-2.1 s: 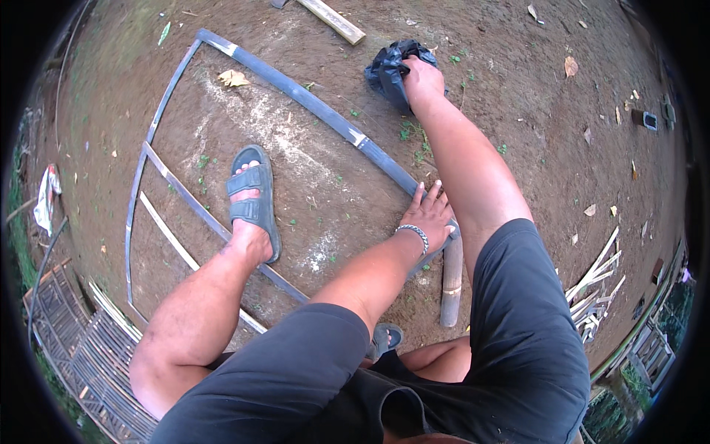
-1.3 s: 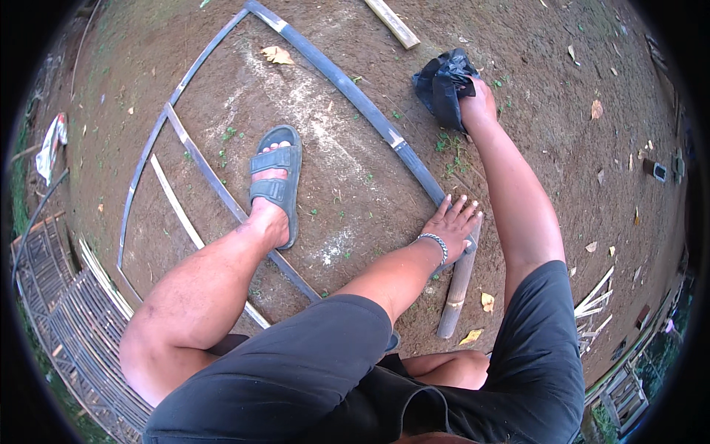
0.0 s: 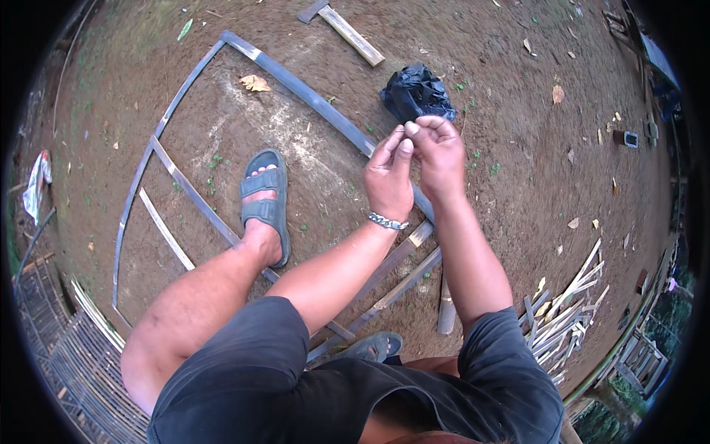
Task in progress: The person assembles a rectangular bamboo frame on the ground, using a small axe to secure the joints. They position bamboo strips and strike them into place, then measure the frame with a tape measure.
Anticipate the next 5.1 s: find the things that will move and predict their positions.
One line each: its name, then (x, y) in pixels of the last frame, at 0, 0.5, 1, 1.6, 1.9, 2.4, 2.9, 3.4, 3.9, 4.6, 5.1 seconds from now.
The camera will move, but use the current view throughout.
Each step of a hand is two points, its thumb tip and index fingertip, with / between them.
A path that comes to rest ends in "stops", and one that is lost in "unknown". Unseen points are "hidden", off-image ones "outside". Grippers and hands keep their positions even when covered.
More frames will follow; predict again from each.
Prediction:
small axe with wooden handle: (343, 29) (342, 24) (433, 75) (571, 227) (517, 269) (460, 270) (463, 270) (460, 267) (466, 273) (481, 251) (480, 226)
small nail: (405, 130) (308, 126) (380, 177) (451, 233) (451, 235) (450, 236) (451, 238) (450, 237) (451, 236) (449, 237) hidden
left hand: (405, 140)/(403, 128) (314, 132)/(319, 130) (334, 142)/(337, 142) (447, 234)/(450, 231) (451, 235)/(451, 232) (447, 237)/(448, 234) (448, 237)/(448, 235) (446, 237)/(449, 235) (446, 237)/(448, 234) (446, 235)/(450, 232) (443, 227)/(461, 207)
right hand: (413, 122)/(418, 118) (363, 57)/(366, 40) (329, 47)/(337, 42) (554, 214)/(558, 196) (492, 289)/(495, 278) (445, 298)/(454, 285) (451, 298)/(463, 282) (450, 297)/(461, 282) (454, 297)/(465, 280) (457, 271)/(474, 260) (447, 240)/(470, 234)

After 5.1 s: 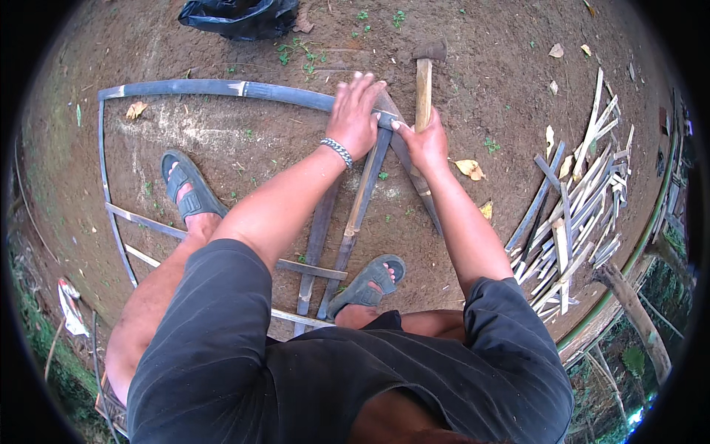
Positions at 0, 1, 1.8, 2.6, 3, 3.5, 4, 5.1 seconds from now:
small axe with wooden handle: (424, 91) (439, 154) (418, 148) (437, 146) (452, 157) (437, 144) (463, 148) (463, 148)
short wide split bamboo piece: (412, 169) (412, 169) (412, 169) (412, 169) (412, 169) (412, 169) (416, 161) (410, 147)
right hand: (394, 126)/(424, 107) (439, 184)/(443, 159) (440, 182)/(442, 158) (442, 180)/(444, 155) (441, 178)/(440, 160) (443, 175)/(449, 160) (426, 179)/(441, 156) (415, 179)/(427, 154)

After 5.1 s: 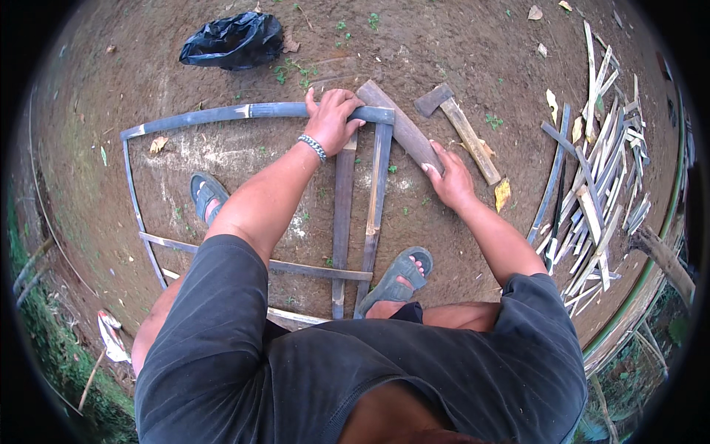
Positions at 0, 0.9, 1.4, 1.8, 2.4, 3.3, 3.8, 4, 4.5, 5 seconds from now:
short wide split bamboo piece: (407, 134) (415, 132) (443, 133) stops
left hand: (358, 124)/(361, 106) (359, 122)/(360, 106) (336, 122)/(351, 97) (355, 154)/(335, 128) (361, 162)/(342, 130) (358, 161)/(345, 130) (356, 154)/(342, 105) unknown
right hand: (426, 169)/(433, 142) (435, 164)/(441, 138) (397, 154)/(404, 121) (379, 125)/(378, 98) (377, 123)/(371, 102) (377, 123)/(374, 104) (378, 124)/(375, 102) (388, 124)/(388, 100) (368, 119)/(368, 104) (377, 111)/(375, 89)

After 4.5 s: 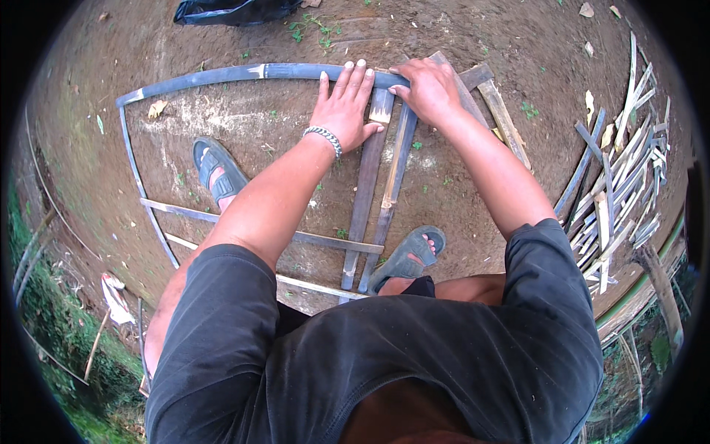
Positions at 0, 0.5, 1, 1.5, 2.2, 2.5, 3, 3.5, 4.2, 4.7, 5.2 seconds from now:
right hand: (395, 88)/(396, 70) (406, 80)/(406, 55) (404, 83)/(409, 71) (399, 80)/(406, 70) (396, 81)/(399, 67) (394, 83)/(399, 68) (392, 84)/(397, 68) (393, 81)/(401, 69) stops

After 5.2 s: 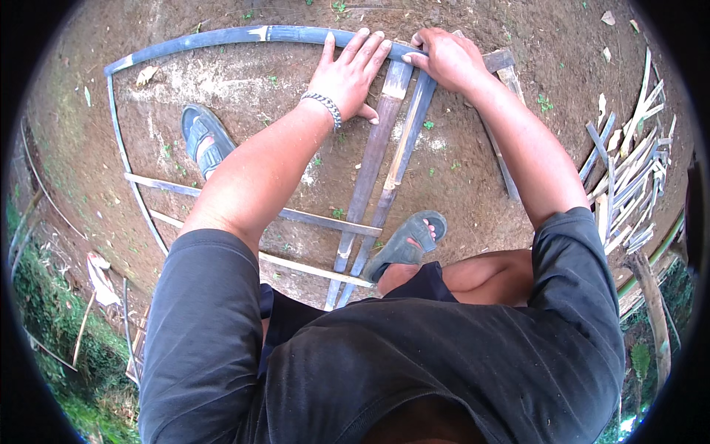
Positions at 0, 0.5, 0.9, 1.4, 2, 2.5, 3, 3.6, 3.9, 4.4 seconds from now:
right hand: (408, 58)/(421, 41) (408, 58)/(421, 42) (408, 57)/(423, 42) (408, 58)/(424, 43) (410, 59)/(424, 43) (408, 67)/(420, 41) (408, 67)/(423, 44) (458, 53)/(462, 34) (424, 36)/(428, 28) outside

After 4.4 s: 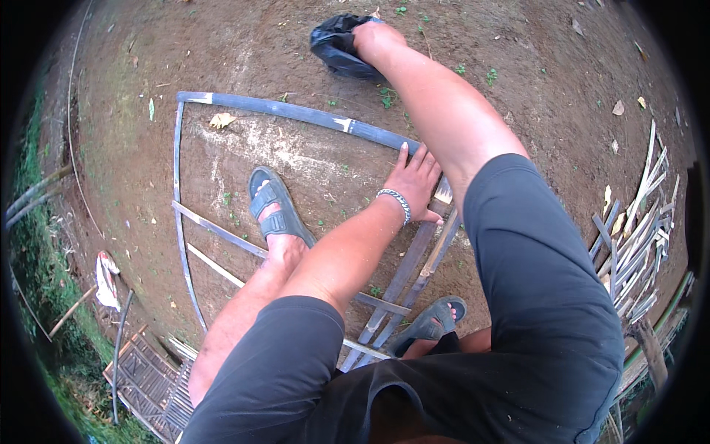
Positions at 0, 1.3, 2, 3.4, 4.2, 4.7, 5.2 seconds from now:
small axe with wooden handle: (531, 198) (531, 198) (531, 198) (533, 196) (488, 202) (493, 201) (486, 199)
small nail: hidden (463, 106) (453, 165) hidden (452, 166) stops
left hand: (439, 221)/(439, 155) (453, 179)/(441, 148) (450, 171)/(450, 166) unknown
right hand: (360, 43)/(352, 41) (457, 97)/(460, 95) (457, 171)/(460, 165) (539, 239)/(550, 223) (497, 239)/(502, 217) stops

